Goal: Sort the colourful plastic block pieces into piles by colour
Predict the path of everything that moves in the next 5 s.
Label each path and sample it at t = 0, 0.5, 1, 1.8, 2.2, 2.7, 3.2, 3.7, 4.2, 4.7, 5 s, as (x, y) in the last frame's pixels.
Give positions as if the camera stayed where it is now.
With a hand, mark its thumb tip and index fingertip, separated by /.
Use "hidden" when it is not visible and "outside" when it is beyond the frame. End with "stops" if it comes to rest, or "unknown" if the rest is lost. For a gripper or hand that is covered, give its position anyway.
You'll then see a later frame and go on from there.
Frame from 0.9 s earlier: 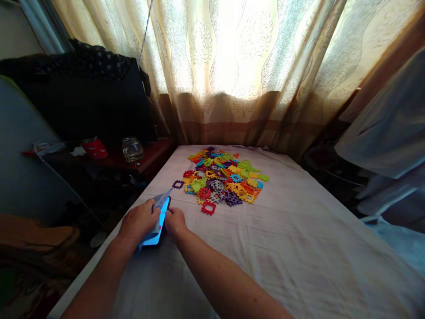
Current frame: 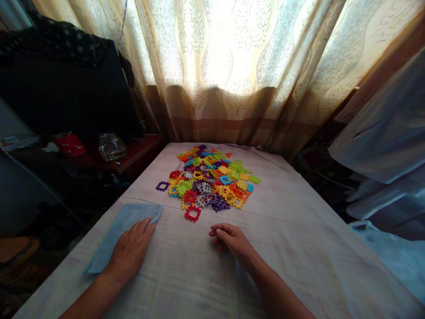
solid yellow square piece: hidden hidden (239, 183) (239, 183) (239, 183) (251, 187) (260, 202) (262, 203) (265, 205) hidden hidden
yellow lattice square piece: hidden hidden (220, 195) (220, 195) (220, 195) (220, 195) (220, 195) (220, 195) (217, 193) (248, 191) (265, 205)
left hand: (141, 237)/(153, 227) (195, 216)/(197, 204) (211, 211)/(213, 202) (187, 193)/(187, 189) stops
right hand: (212, 230)/(210, 230) (238, 199)/(237, 192) (226, 206)/(228, 196) (256, 198)/(252, 197) (242, 191)/(240, 184) (250, 193)/(253, 184) (260, 209)/(261, 197) (247, 205)/(243, 192) (222, 202)/(218, 191) (253, 199)/(248, 189) (273, 209)/(265, 199)

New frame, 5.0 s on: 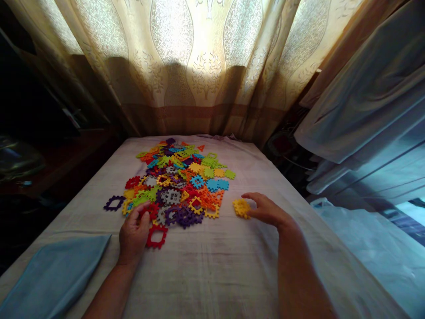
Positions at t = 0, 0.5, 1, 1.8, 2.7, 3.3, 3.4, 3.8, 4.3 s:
yellow cut-out square piece: hidden hidden (202, 196) (241, 207) (243, 215) hidden hidden hidden hidden
yellow round-hole frame piece: (196, 206) (196, 206) (196, 206) (196, 206) (196, 207) (234, 208) (241, 214) stops
red square frame piece: (157, 237) (157, 237) (157, 237) (157, 237) (157, 237) (157, 237) (157, 237) (159, 236) (197, 232)
left hand: (147, 212)/(149, 203) (147, 212)/(149, 203) (146, 212)/(149, 204) (147, 212)/(149, 204) (146, 212)/(149, 204) (152, 219)/(154, 213) (153, 223)/(152, 220) (159, 247)/(159, 239) (192, 232)/(195, 233)
right hand: (250, 210)/(242, 198) (190, 198)/(191, 190) (210, 194)/(206, 194) (242, 206)/(241, 197) (202, 215)/(200, 210) (235, 213)/(234, 214) (244, 215)/(243, 215) (232, 217)/(230, 218) (199, 232)/(196, 235)

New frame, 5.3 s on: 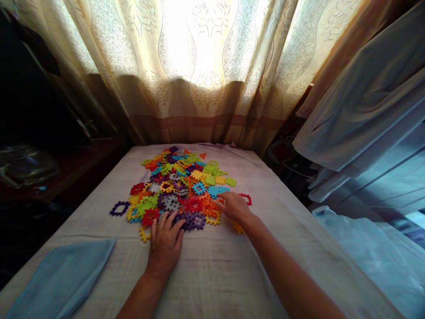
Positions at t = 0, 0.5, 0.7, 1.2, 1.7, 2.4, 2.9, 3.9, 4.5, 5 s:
orange triangle piece: hidden hidden hidden hidden hidden hidden hidden hidden (218, 218) (259, 208)
left hand: (179, 229)/(185, 220) (157, 214)/(161, 205) (127, 191)/(121, 189) (141, 183)/(138, 189) unknown
right hand: (218, 201)/(218, 196) (199, 197)/(201, 190) (217, 172)/(222, 168) (203, 178)/(209, 176) (198, 167)/(202, 166) (213, 178)/(219, 175) (208, 195)/(209, 188) (204, 230)/(203, 225) (219, 219)/(217, 217) (264, 216)/(263, 213)

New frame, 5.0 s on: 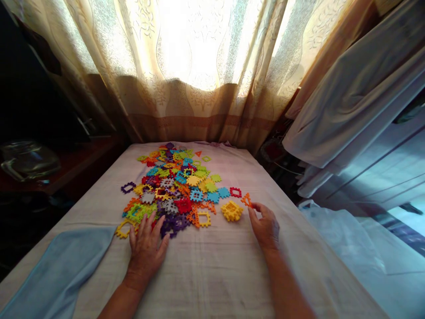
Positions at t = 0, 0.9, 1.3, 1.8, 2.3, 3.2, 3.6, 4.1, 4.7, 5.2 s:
yellow square frame piece: (203, 218) (203, 218) (203, 218) (203, 218) (203, 218) (201, 219) (202, 221) (242, 215) (239, 219) (239, 219)
right hand: (251, 207)/(251, 205) (230, 215)/(236, 202) (227, 213)/(229, 198) (230, 211)/(233, 196) (206, 222)/(203, 218) (198, 229)/(197, 227) (207, 228)/(205, 228) (243, 222)/(243, 221) (249, 218)/(245, 213) (245, 199)/(244, 197)

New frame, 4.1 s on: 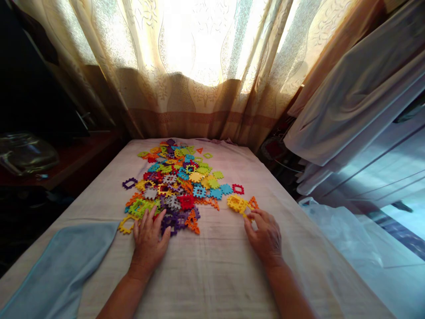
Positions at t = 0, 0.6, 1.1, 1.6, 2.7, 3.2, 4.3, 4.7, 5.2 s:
orange triangle piece: (254, 204) (254, 204) (245, 190) (244, 186) stops
orange triangle piece: (193, 222) (193, 222) (193, 222) (193, 222) (211, 225) (214, 225) (210, 221) (210, 219) (241, 186)
left hand: (165, 225)/(164, 211) (165, 226)/(165, 210) (165, 226)/(165, 211) (160, 224)/(162, 210) (158, 220)/(158, 210) stops
right hand: (247, 217)/(247, 216) (252, 214)/(248, 209) (248, 195)/(246, 194) (229, 193)/(225, 191) (217, 227)/(214, 223) (215, 205)/(216, 207) (211, 226)/(213, 224) (211, 228)/(213, 224) (239, 194)/(239, 192)

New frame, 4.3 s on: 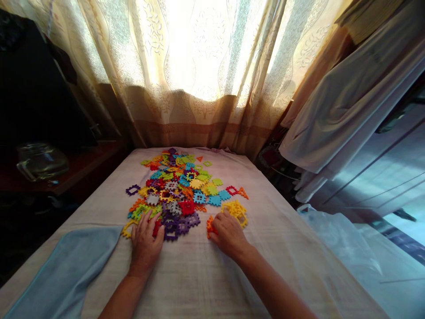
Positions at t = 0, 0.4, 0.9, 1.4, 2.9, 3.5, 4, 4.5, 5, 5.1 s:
orange triangle piece: (211, 227) (210, 225) (240, 193) (242, 190) (251, 198) stops
solid blue square piece: (224, 195) (224, 195) (224, 195) (224, 195) (224, 195) (203, 204) (199, 210) stops
solid blue square piece: (214, 200) (214, 200) (214, 200) (214, 200) (204, 207) (204, 221) stops
left hand: (160, 225)/(160, 214) (160, 225)/(160, 214) (160, 225)/(160, 214) (160, 225)/(160, 214) (183, 221)/(185, 210) (181, 223)/(183, 210) (181, 222)/(183, 218) stops
right hand: (211, 231)/(213, 229) (212, 233)/(213, 229) (238, 200)/(237, 198) (239, 193)/(242, 190) (201, 211)/(199, 203) (206, 202)/(200, 200) (197, 205)/(194, 208) (190, 206)/(193, 206) (208, 207)/(206, 208) (205, 208)/(203, 206)

